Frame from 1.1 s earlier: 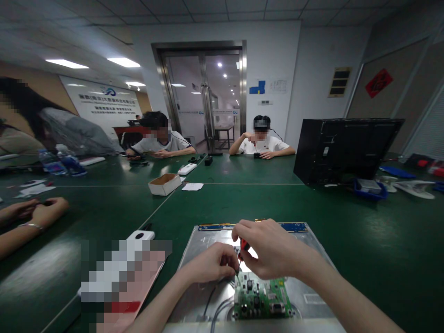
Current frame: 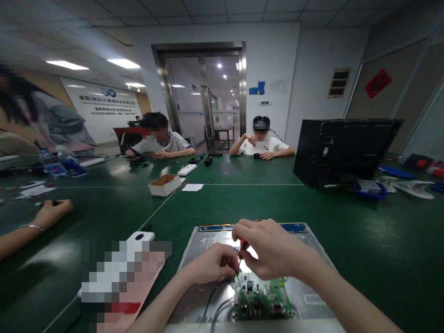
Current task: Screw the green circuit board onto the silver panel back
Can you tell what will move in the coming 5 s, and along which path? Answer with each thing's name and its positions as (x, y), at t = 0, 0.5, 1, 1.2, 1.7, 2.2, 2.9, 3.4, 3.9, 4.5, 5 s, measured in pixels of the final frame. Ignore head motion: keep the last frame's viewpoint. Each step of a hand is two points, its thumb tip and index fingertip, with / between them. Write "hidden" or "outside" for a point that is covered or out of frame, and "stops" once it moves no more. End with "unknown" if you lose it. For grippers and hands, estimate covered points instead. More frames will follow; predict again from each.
right hand: (245, 255)/(238, 247) (241, 251)/(239, 244) (239, 250)/(239, 244) (244, 257)/(238, 250) (238, 254)/(238, 245) (239, 248)/(239, 239) (240, 254)/(235, 243) (237, 251)/(237, 242) (236, 250)/(237, 244) (242, 251)/(235, 244) (231, 248)/(240, 242)

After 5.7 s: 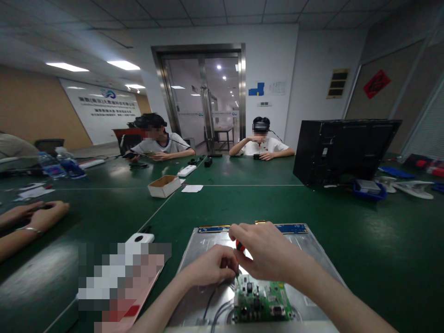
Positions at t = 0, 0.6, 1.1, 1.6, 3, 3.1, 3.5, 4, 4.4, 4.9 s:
left hand: (230, 278)/(231, 278) (235, 277)/(237, 274) (230, 279)/(233, 279) (232, 277)/(238, 273) (232, 278)/(235, 276) (231, 279)/(235, 277) (232, 280)/(236, 276) (230, 279)/(235, 278) (237, 282)/(240, 274) (230, 279)/(234, 278)
right hand: (236, 253)/(234, 246) (238, 258)/(231, 248) (236, 248)/(242, 249) (232, 261)/(237, 255) (238, 253)/(239, 250) (234, 252)/(240, 249) (238, 253)/(236, 247) (233, 251)/(242, 252) (240, 258)/(236, 248) (236, 249)/(241, 250)

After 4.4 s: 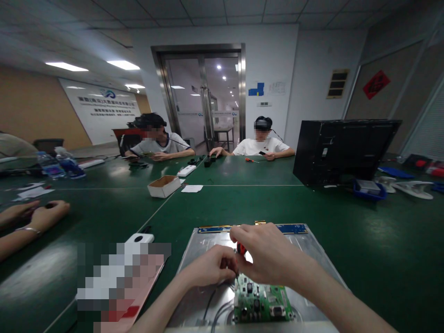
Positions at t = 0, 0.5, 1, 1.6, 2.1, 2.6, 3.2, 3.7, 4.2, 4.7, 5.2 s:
left hand: (237, 282)/(240, 274) (230, 280)/(234, 278) (230, 279)/(233, 278) (232, 278)/(235, 277) (230, 280)/(232, 278) (232, 279)/(236, 276) (233, 279)/(234, 276) stops
right hand: (240, 258)/(236, 248) (236, 250)/(241, 250) (235, 254)/(238, 248) (239, 255)/(234, 245) (232, 251)/(241, 252) (239, 251)/(235, 246) (239, 256)/(233, 245) (240, 253)/(234, 246) (238, 249)/(237, 246) (232, 250)/(238, 248) (233, 252)/(237, 246)

